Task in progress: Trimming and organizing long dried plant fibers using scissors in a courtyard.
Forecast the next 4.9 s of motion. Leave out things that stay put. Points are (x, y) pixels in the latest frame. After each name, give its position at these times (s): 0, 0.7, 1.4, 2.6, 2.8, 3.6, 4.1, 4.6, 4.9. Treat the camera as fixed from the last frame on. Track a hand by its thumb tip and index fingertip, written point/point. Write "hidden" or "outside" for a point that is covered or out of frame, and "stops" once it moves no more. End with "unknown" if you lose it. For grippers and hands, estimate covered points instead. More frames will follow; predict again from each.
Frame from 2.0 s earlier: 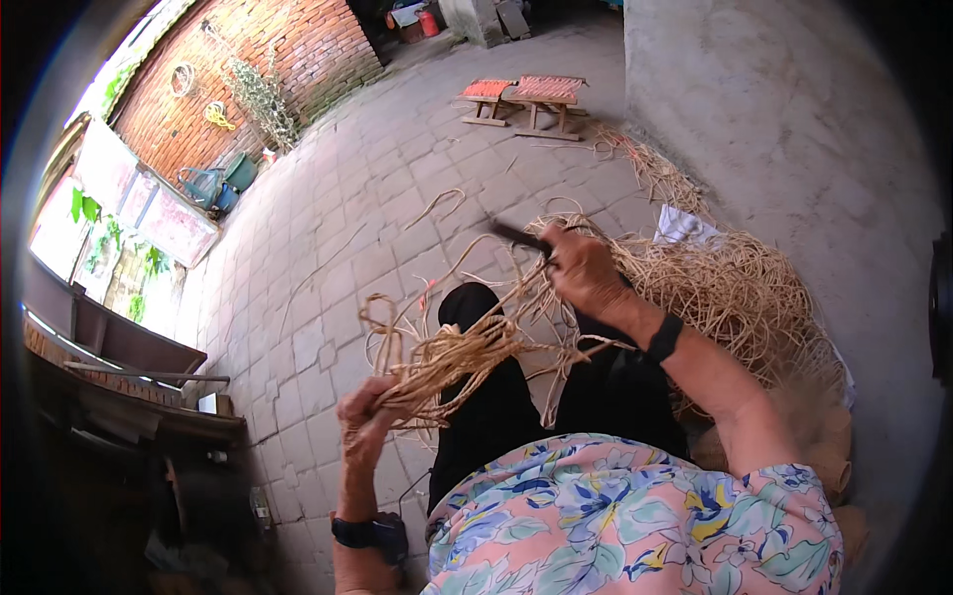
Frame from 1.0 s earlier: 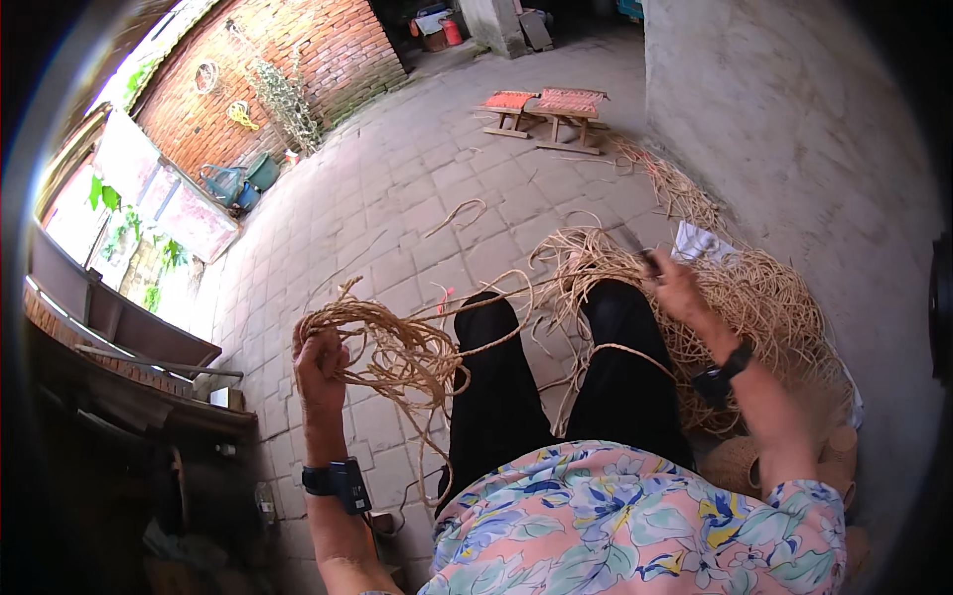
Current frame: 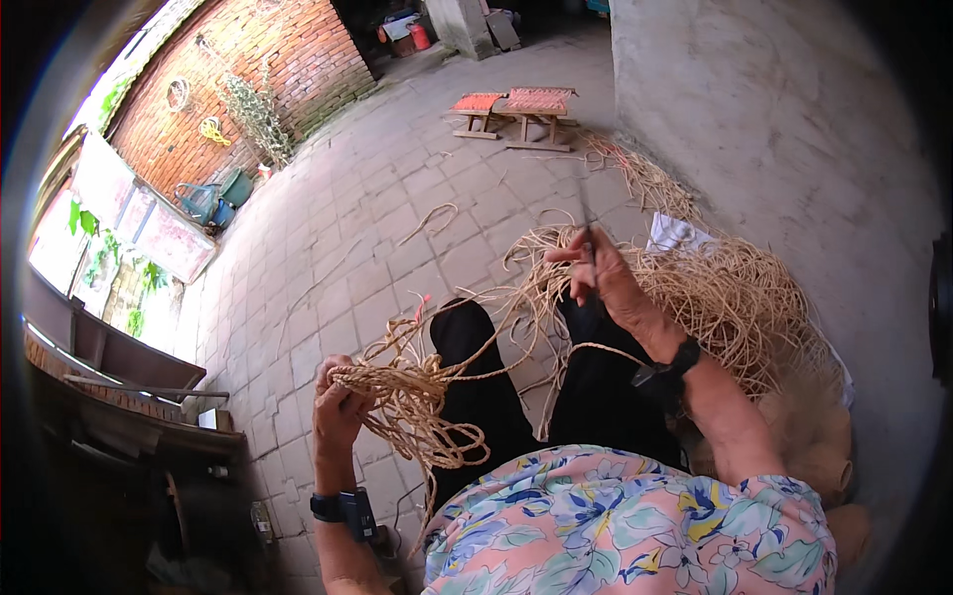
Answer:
large black scissors: (590, 238) (560, 282) (794, 174) (832, 220) (774, 238) (613, 276) (671, 236) (788, 194) (774, 235)
tangled bundle of fiber cord: (405, 399) (390, 393) (418, 382) (424, 445) (408, 403) (427, 369) (429, 366) (422, 379) (407, 404)
left hand: (344, 378)/(347, 368) (340, 383)/(336, 368) (313, 388)/(300, 358) (279, 386)/(285, 389) (351, 379)/(353, 366) (431, 364)/(433, 356) (412, 342)/(410, 317) (423, 360)/(421, 362) (419, 345)/(424, 351)
right hand: (575, 268)/(574, 249) (568, 308)/(564, 291) (785, 185)/(794, 176) (835, 239)/(839, 226) (763, 247)/(765, 227) (596, 312)/(596, 297) (647, 266)/(655, 256) (779, 204)/(784, 195) (762, 238)/(766, 237)

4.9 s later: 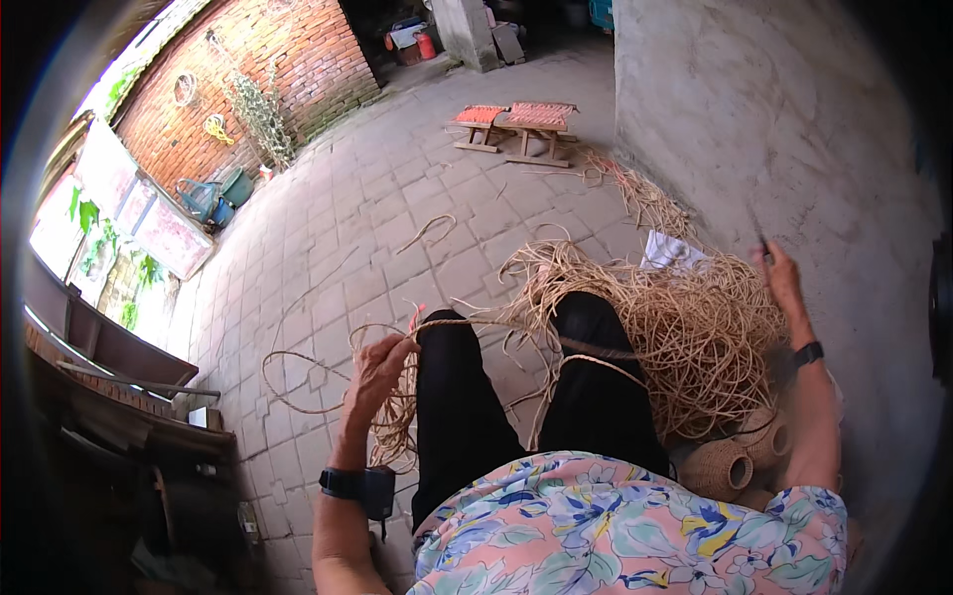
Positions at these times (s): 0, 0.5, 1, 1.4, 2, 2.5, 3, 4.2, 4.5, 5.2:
large black scissors: (764, 248) (540, 339) (618, 324) (633, 331) (658, 332) (642, 328) (522, 332) (676, 281) (510, 334) (783, 254)
tangled bundle of fiber cord: (393, 409) (395, 384) (424, 378) (424, 378) (389, 371) (352, 351) (402, 400) (404, 391) (408, 376) (378, 419)
left hand: (407, 351)/(412, 356) (488, 374)/(491, 374) (401, 410)/(403, 408) (436, 398)/(431, 403) (358, 371)/(362, 375) (307, 342)/(309, 344) (512, 411)/(508, 401) (377, 344)/(386, 329) (478, 354)/(488, 341) (298, 396)/(293, 389)
right hand: (752, 251)/(757, 251) (554, 350)/(534, 362) (627, 335)/(608, 345) (642, 345)/(622, 353) (659, 336)/(643, 344) (638, 340)/(630, 340) (524, 384)/(512, 361) (658, 296)/(659, 269) (520, 367)/(507, 328) (787, 277)/(791, 250)

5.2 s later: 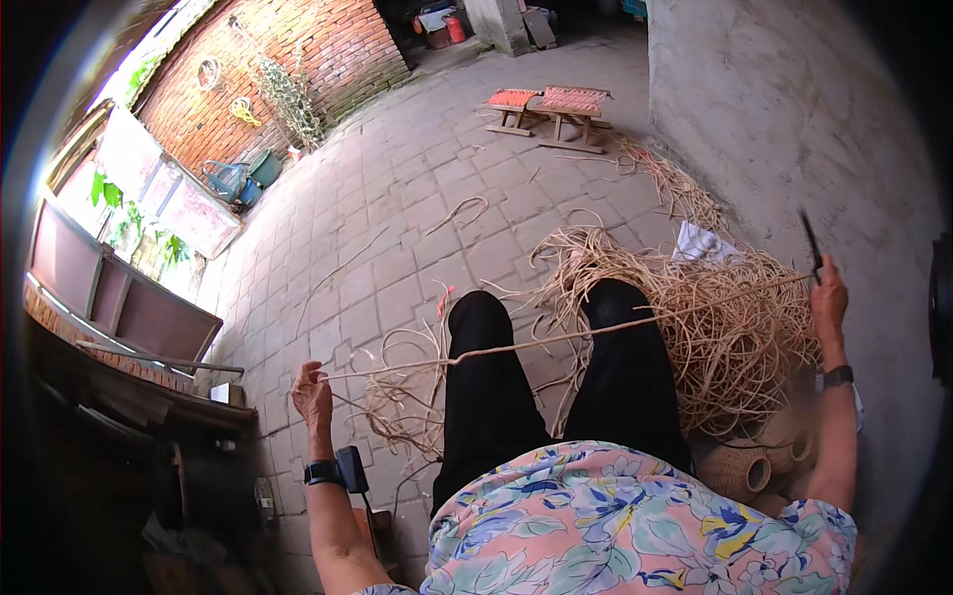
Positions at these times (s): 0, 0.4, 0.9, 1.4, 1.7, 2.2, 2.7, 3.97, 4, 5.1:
large black scissors: (816, 256) (810, 262) (549, 353) (612, 284) (541, 358) (788, 231) (816, 282) (655, 250) (669, 243) (766, 205)
tangled bundle of fiber cord: (402, 399) (406, 393) (425, 360) (425, 381) (415, 369) (395, 374) (398, 367) (413, 350) (410, 349) (411, 365)
left hand: (322, 373)/(318, 365) (373, 338)/(379, 343) (487, 347)/(495, 366) (461, 364)/(465, 374) (494, 372)/(497, 367) (351, 359)/(345, 356) (352, 352)/(355, 351) (364, 343)/(362, 343) (357, 345)/(353, 343) (347, 358)/(351, 360)
right hand: (819, 280)/(824, 252) (801, 274)/(806, 267) (562, 373)/(544, 366) (603, 330)/(598, 316) (539, 379)/(523, 346) (776, 247)/(780, 227) (813, 299)/(822, 281) (637, 295)/(636, 262) (651, 283)/(652, 251) (752, 223)/(757, 202)

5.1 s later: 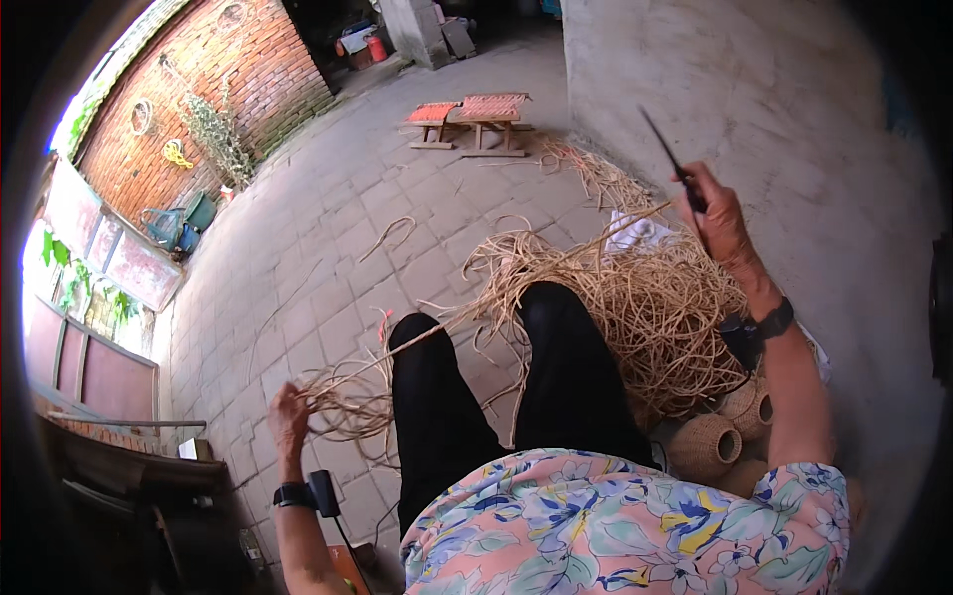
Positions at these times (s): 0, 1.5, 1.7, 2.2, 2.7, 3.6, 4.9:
large black scissors: (685, 181) (492, 314) (410, 385) (443, 398) (459, 376) (431, 309) (566, 342)
tangled bundle of fiber cord: (351, 399) (359, 382) (374, 379) (386, 378) (398, 379) (360, 360) (411, 366)
left hand: (295, 400)/(300, 401) (337, 408)/(332, 402) (370, 418)/(357, 408) (391, 425)/(379, 422) (395, 426)/(391, 416) (400, 372)/(382, 348) (406, 343)/(415, 352)
right hand: (673, 202)/(675, 181) (508, 339)/(487, 304) (438, 382)/(404, 357) (462, 419)/(441, 391) (472, 408)/(455, 380) (443, 349)/(419, 318) (569, 369)/(562, 358)

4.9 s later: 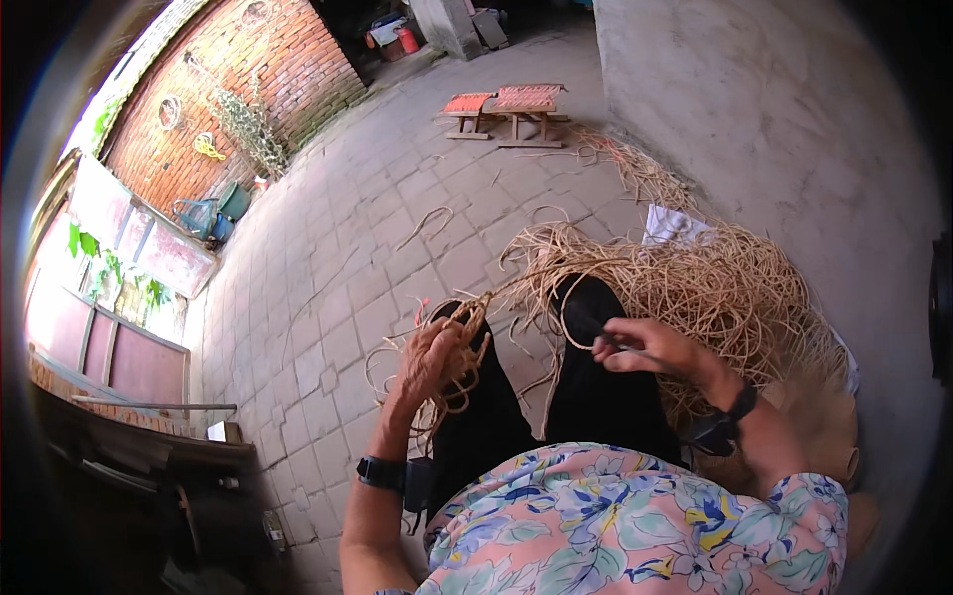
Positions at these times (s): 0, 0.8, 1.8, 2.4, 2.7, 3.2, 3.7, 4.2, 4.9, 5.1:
large black scissors: (608, 338) (546, 305) (514, 292) (534, 274) (501, 280) (492, 312) (510, 283) (522, 284) (517, 281) (581, 255)
tangled bundle of fiber cord: (454, 354) (467, 375) (476, 346) (480, 325) (478, 359) (479, 381) (476, 381) (476, 379) (471, 354) (455, 349)
left hand: (451, 331)/(458, 340) (455, 335)/(475, 348) (476, 357)/(476, 339) (477, 377)/(473, 350) (469, 384)/(473, 357) (460, 376)/(471, 364) (457, 368)/(471, 360) (457, 368)/(469, 363) (453, 363)/(438, 324) (380, 354)/(355, 324)
right hand: (609, 365)/(602, 354) (544, 324)/(545, 330) (511, 332)/(510, 308) (521, 313)/(519, 290) (499, 309)/(494, 286) (492, 340)/(482, 317) (503, 316)/(498, 296) (512, 310)/(512, 287) (524, 337)/(514, 308) (579, 290)/(564, 263)

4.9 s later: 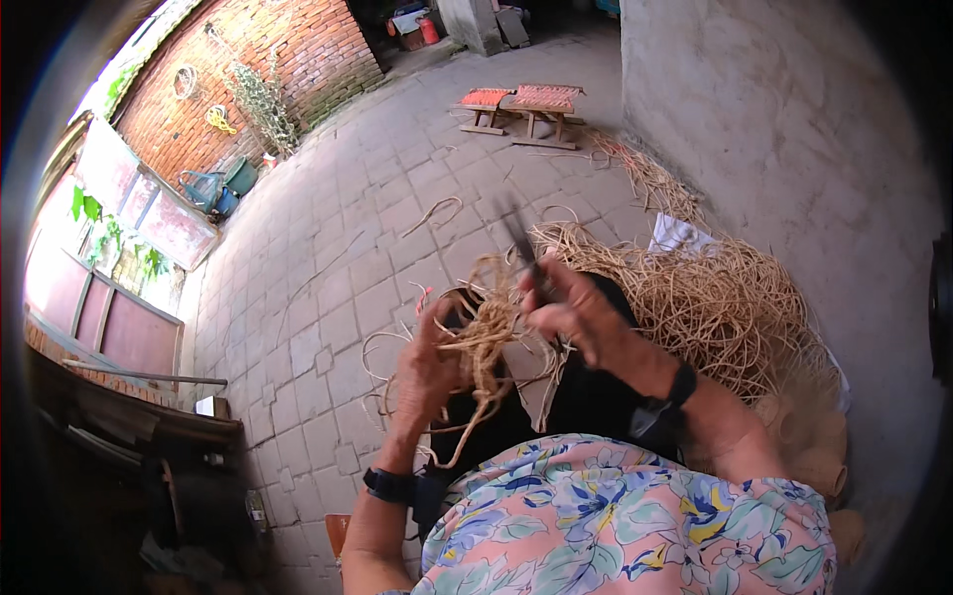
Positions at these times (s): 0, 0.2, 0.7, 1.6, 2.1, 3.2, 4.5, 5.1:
large black scissors: (533, 268) (598, 246) (565, 257) (526, 283) (595, 248) (650, 253) (574, 291) (502, 318)
tangled bundle of fiber cord: (479, 339) (464, 332) (482, 345) (443, 364) (478, 347) (475, 379) (432, 344) (450, 339)
left hand: (459, 348)/(447, 308) (383, 335)/(361, 303) (422, 318)/(403, 284) (425, 299)/(424, 285) (467, 369)/(470, 357) (445, 369)/(452, 358) (385, 330)/(395, 341) (410, 346)/(423, 346)
right hand: (536, 323)/(528, 294) (594, 280)/(581, 253) (559, 298)/(543, 270) (514, 325)/(513, 292) (582, 274)/(580, 250) (633, 267)/(638, 252) (572, 329)/(565, 305) (482, 348)/(486, 327)

